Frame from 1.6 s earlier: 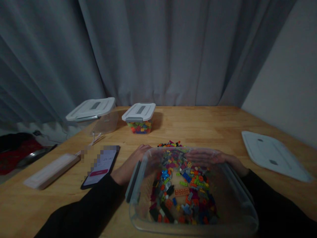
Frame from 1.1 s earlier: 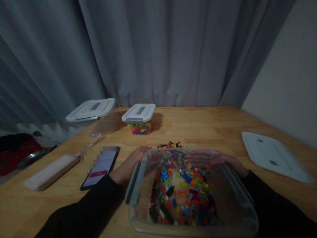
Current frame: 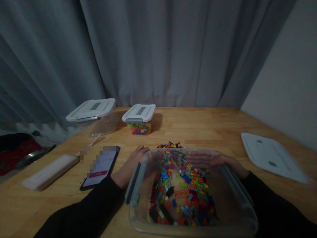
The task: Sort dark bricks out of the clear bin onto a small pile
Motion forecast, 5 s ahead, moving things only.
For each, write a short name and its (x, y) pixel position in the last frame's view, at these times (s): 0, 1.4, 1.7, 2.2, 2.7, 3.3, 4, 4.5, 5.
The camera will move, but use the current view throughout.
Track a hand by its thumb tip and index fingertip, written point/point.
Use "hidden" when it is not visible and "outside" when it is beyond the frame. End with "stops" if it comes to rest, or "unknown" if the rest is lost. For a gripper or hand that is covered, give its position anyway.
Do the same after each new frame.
left hand: (154, 161)/(156, 160) (153, 152)/(155, 150) (151, 147)/(153, 147) (153, 161)/(156, 159) (152, 160)/(154, 160) (154, 148)/(154, 145) (153, 150)/(153, 143) (152, 148)/(153, 142) (155, 153)/(157, 149)

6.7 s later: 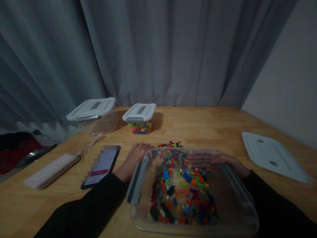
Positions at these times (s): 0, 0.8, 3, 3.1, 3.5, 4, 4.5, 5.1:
left hand: (152, 157)/(155, 152) (160, 152)/(160, 152) unknown
right hand: (211, 162)/(194, 155) (211, 162)/(193, 155) (212, 161)/(195, 155) (212, 161)/(194, 155) (212, 162)/(193, 156) (212, 163)/(193, 156) (210, 142)/(197, 148) (196, 161)/(194, 156)

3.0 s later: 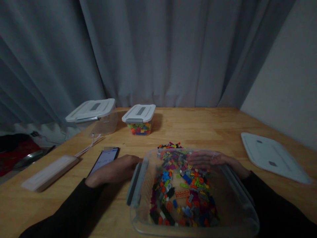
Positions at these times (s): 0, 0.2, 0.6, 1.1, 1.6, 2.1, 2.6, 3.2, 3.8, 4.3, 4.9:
right hand: (212, 162)/(195, 156) (212, 162)/(195, 156) (212, 163)/(194, 157) (212, 164)/(193, 157) (210, 143)/(197, 149) (197, 162)/(194, 157) (196, 163)/(195, 159) (199, 157)/(197, 156) (209, 147)/(207, 146) (212, 153)/(210, 150) (210, 144)/(204, 144)

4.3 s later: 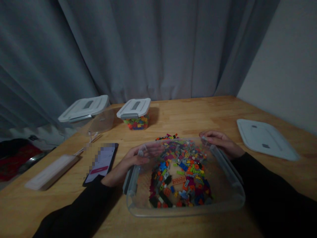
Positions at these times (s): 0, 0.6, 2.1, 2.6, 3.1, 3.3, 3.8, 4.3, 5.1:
small gray brick: hidden hidden hidden hidden hidden hidden (206, 133) (204, 144) hidden
right hand: (206, 141)/(204, 138) (205, 133)/(199, 134) (196, 147)/(193, 144) (196, 147)/(195, 146) (198, 145)/(194, 142) (200, 139)/(198, 136) (207, 134)/(206, 131) (204, 141)/(203, 141) (201, 142)/(197, 136)

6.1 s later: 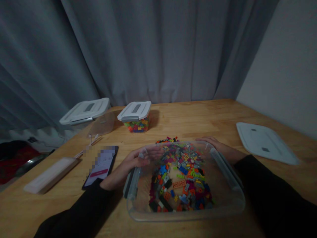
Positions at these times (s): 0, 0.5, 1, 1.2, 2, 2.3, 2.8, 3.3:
right hand: (203, 154)/(196, 142) (188, 140)/(183, 139) (190, 134)/(187, 135) (197, 147)/(194, 137) (201, 158)/(193, 142) (200, 159)/(198, 155) (201, 159)/(201, 160) (200, 149)/(201, 150)

